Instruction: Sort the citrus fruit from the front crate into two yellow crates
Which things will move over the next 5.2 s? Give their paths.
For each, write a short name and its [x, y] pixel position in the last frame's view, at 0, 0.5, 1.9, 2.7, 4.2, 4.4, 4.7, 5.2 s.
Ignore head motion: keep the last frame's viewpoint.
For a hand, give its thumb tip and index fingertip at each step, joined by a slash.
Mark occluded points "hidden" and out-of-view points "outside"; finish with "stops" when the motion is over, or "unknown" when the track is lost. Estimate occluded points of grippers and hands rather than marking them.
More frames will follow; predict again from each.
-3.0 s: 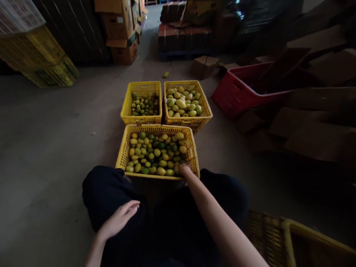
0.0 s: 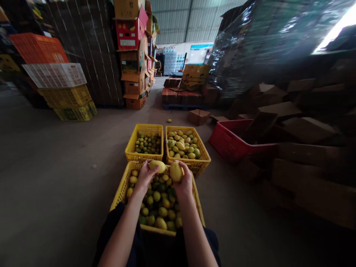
small yellow lemon: [157, 167] [161, 159] [155, 163] [156, 164] hidden hidden hidden hidden
left hand: [160, 165]/[154, 161] [157, 154]/[162, 152] [149, 157]/[152, 150] [151, 159]/[154, 153] [87, 225]/[93, 221] [89, 220]/[96, 215] [106, 198]/[110, 198] [139, 179]/[137, 177]

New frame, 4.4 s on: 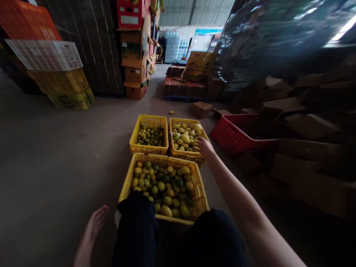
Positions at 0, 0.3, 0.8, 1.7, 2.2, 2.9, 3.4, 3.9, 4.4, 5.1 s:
round yellow lemon: hidden hidden hidden [180, 170] [194, 167] [200, 160] [194, 165] [191, 163] [187, 161] [186, 159]
left hand: [100, 209]/[106, 205] [115, 190]/[119, 189] [145, 171]/[143, 169] [156, 161]/[156, 166] unknown
right hand: [197, 141]/[197, 138] [193, 159]/[190, 157] [196, 158]/[195, 157] [182, 159]/[179, 160] [197, 158]/[195, 160] [205, 151]/[200, 154] [202, 151]/[193, 157] [204, 152]/[189, 153] [194, 153]/[186, 153] [188, 154]/[181, 154]

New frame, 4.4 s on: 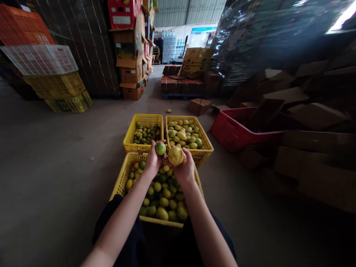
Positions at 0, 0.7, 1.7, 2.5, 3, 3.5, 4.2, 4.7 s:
round yellow lemon: [176, 156] [175, 155] [179, 158] [196, 160] [182, 164] hidden hidden hidden
left hand: [155, 140]/[165, 141] [154, 142]/[168, 142] [158, 142]/[166, 140] [175, 212]/[175, 210] [147, 161]/[146, 162] [145, 162]/[146, 162] [139, 176]/[136, 175] [147, 198]/[147, 192]
right hand: [182, 147]/[174, 147] [178, 149]/[170, 149] [184, 146]/[177, 146] [199, 152]/[197, 150] [183, 156]/[181, 156] unknown

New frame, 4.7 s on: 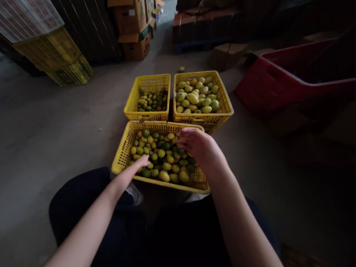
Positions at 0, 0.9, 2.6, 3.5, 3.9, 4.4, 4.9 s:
large yellow-green lemon: hidden [159, 145] [214, 140] [206, 143] [187, 156] [168, 153] [164, 151]
small yellow lemon: hidden hidden hidden [160, 130] [145, 137] [137, 144] [133, 146]
left hand: [151, 163]/[152, 158] [163, 152]/[160, 142] [174, 167]/[172, 159] [150, 124]/[166, 125] [144, 132]/[150, 133] [137, 133]/[137, 133] [134, 134]/[134, 135]
right hand: [188, 130]/[184, 131] [206, 132]/[204, 130] [219, 128]/[217, 130] [211, 131]/[205, 128] [190, 139]/[184, 139] [169, 137]/[164, 138] [162, 135]/[160, 137]

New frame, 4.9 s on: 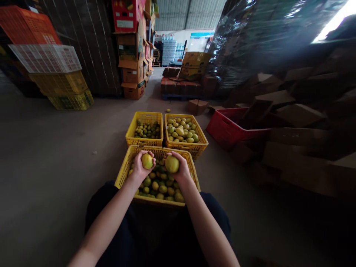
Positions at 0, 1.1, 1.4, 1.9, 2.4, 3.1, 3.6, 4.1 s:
large yellow-green lemon: [172, 164] [174, 167] [176, 168] [156, 168] [170, 166] [189, 164] [186, 149] [184, 136]
small yellow lemon: [147, 161] [166, 153] [167, 157] [146, 154] [147, 155] [153, 195] hidden hidden
left hand: [148, 152]/[148, 152] [164, 151]/[162, 149] [166, 158]/[167, 152] [152, 150]/[151, 153] [147, 147]/[148, 150] [161, 181]/[159, 181] [140, 175]/[138, 178] [124, 181]/[123, 178]
right hand: [171, 152]/[168, 154] [175, 153]/[173, 156] [173, 155]/[173, 157] [151, 155]/[151, 157] unknown

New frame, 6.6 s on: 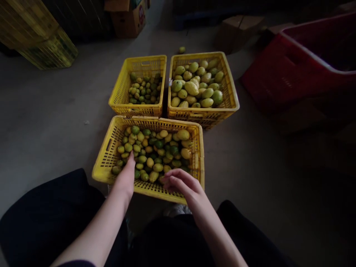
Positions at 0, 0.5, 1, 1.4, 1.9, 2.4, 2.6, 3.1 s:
large oval green lemon: hidden hidden hidden [178, 173] [206, 173] [201, 180] [173, 183] [165, 201]
small yellow-green lemon: hidden hidden hidden hidden hidden [151, 136] [133, 152] [114, 170]
right hand: [168, 175]/[166, 177] [165, 180]/[162, 180] [188, 167]/[185, 159] [182, 156]/[183, 159] [231, 173]/[217, 164] [223, 166]/[196, 162] [191, 163]/[164, 168] [191, 181]/[169, 176]

